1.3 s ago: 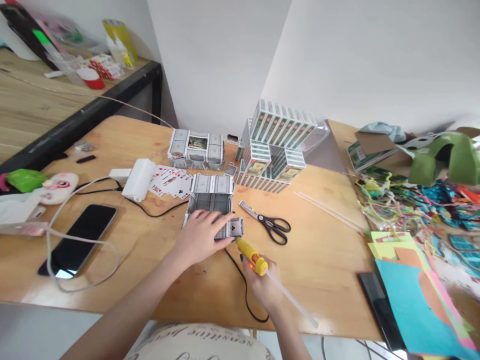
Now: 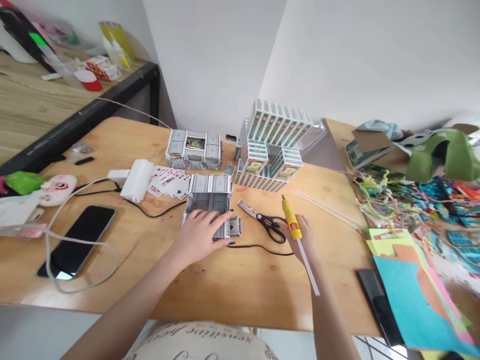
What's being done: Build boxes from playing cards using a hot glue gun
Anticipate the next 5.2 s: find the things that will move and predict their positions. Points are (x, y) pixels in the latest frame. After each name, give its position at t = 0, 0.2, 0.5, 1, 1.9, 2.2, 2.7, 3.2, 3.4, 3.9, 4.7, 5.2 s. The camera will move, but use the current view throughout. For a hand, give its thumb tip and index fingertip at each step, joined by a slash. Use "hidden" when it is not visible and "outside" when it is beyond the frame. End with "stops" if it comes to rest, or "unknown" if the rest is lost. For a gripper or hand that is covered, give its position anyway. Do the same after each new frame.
open box of grey playing cards: (209, 206) (208, 206) (209, 206) (209, 206) (209, 205) (208, 205) (205, 207) (205, 207) (205, 207) (204, 208) (204, 206) (202, 189)
left hand: (230, 239)/(231, 213) (229, 239)/(228, 209) (229, 239)/(228, 209) (228, 239)/(228, 209) (229, 235)/(227, 211) (229, 236)/(226, 216) (222, 246)/(216, 228) (222, 244)/(214, 230) (225, 243)/(215, 229) (228, 229)/(214, 227) (225, 221)/(219, 223) (225, 211)/(228, 213)
right hand: (282, 224)/(287, 226) (286, 219)/(292, 217) (287, 221)/(299, 213) (235, 242)/(233, 222) (226, 248)/(230, 223) (229, 245)/(227, 222) (223, 238)/(221, 223) (224, 234)/(223, 237) (225, 234)/(222, 237) (224, 238)/(221, 226) (225, 237)/(229, 219) (232, 220)/(231, 207)

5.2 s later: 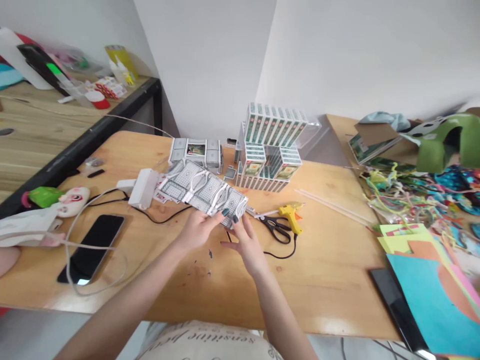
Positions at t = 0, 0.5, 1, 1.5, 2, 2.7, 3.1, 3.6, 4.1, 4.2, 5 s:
open box of grey playing cards: (203, 193) (205, 206) (203, 209) (203, 212) (203, 211) (202, 208) (198, 218) stops
left hand: (226, 213)/(229, 216) (229, 223)/(233, 231) (225, 220)/(230, 223) (224, 222)/(228, 228) (224, 222)/(229, 227) (226, 217)/(230, 215) (222, 209)/(224, 220) (222, 210)/(220, 222) (217, 205)/(220, 221) (216, 204)/(219, 220) (220, 203)/(220, 221)
right hand: (233, 222)/(233, 210) (235, 222)/(238, 212) (232, 221)/(235, 215) (231, 222)/(236, 217) (231, 222)/(236, 218) (235, 221)/(237, 215) (241, 216)/(238, 226) (239, 219)/(232, 235) (240, 219)/(234, 237) (240, 219)/(234, 236) (289, 224)/(298, 214)

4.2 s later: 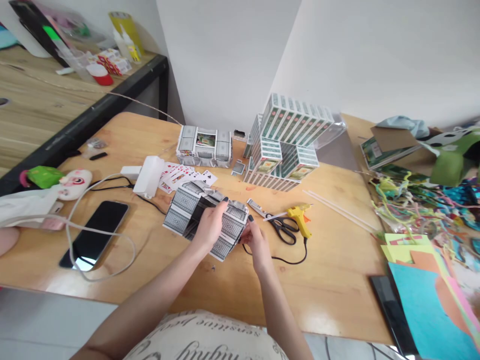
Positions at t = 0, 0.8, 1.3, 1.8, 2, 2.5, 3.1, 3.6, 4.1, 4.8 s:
yellow hot glue gun: (299, 218) (299, 216) (309, 217) (300, 232) (283, 228) (279, 227) (270, 231) (272, 243) (263, 254) (270, 252)
open box of grey playing cards: (206, 219) (207, 217) (207, 218) (208, 220) (210, 219) (212, 223) (211, 225) (206, 227) stops
right hand: (250, 218)/(242, 235) (296, 225)/(305, 216) (302, 222)/(312, 220) (292, 233)/(285, 237) (272, 233)/(269, 241) (268, 231)/(266, 238) (262, 237)/(260, 242) (261, 250)/(266, 258) (254, 261)/(266, 270) (261, 257)/(272, 268)

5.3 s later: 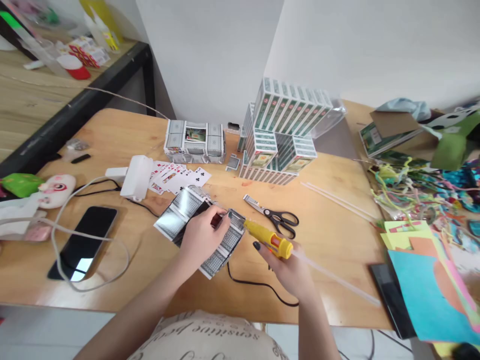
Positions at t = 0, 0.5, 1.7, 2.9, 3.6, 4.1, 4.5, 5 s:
yellow hot glue gun: (269, 239) (275, 228) (266, 229) (266, 223) (261, 220) stops
left hand: (228, 219)/(227, 216) (232, 212)/(231, 211) (230, 214)/(230, 213) (233, 215)/(231, 218) (234, 221)/(232, 218) (232, 220)/(231, 219) (236, 224)/(232, 218) (238, 224)/(231, 219)
right hand: (259, 245)/(266, 255) (267, 231)/(265, 242) (260, 235)/(260, 243) (254, 225)/(252, 221) (252, 224)/(247, 222) (247, 230)/(248, 226) stops

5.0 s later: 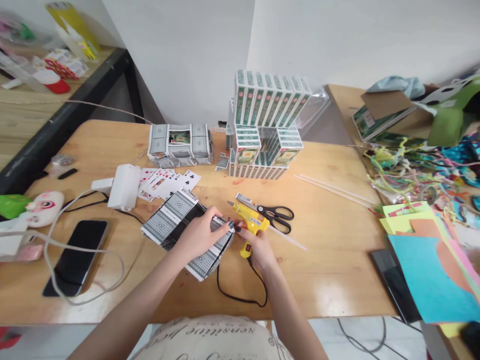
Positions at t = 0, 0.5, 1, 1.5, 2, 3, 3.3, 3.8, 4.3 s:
yellow hot glue gun: (251, 219) (274, 226) (242, 206) (233, 207) (232, 208) (241, 211) (246, 215) (252, 219) (278, 223)
open box of grey playing cards: (187, 232) (181, 240) stops
left hand: (228, 225)/(222, 220) (219, 230)/(213, 223) (221, 230)/(215, 221) stops
right hand: (239, 229)/(239, 226) (264, 233)/(259, 231) (241, 220)/(241, 218) (233, 222)/(230, 218) (229, 220)/(227, 218) (236, 225)/(237, 224) (242, 229)/(239, 225) (247, 231)/(241, 225) (271, 231)/(267, 229)

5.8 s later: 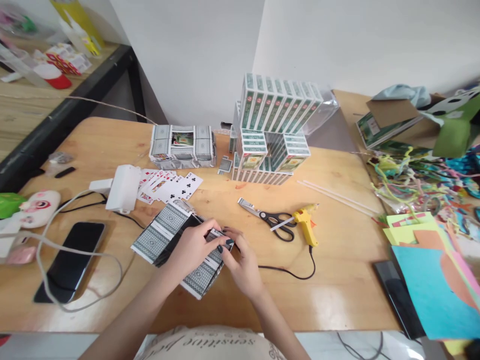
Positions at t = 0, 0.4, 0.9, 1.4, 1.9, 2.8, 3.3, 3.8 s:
open box of grey playing cards: (182, 247) (184, 248) (202, 225) (194, 225) (202, 221) (198, 217) (201, 213) (201, 211)
left hand: (226, 237)/(220, 236) (226, 242)/(221, 237) (226, 247)/(219, 221) (211, 236)/(214, 217) (216, 234)/(217, 216) (215, 236)/(220, 213) (216, 232)/(221, 211) (216, 228)/(221, 208)
right hand: (223, 249)/(222, 236) (217, 266)/(224, 239) (218, 267)/(230, 243) (204, 274)/(211, 258) (224, 250)/(238, 226) (223, 245)/(238, 225) (225, 241)/(242, 220) (224, 237)/(240, 218)

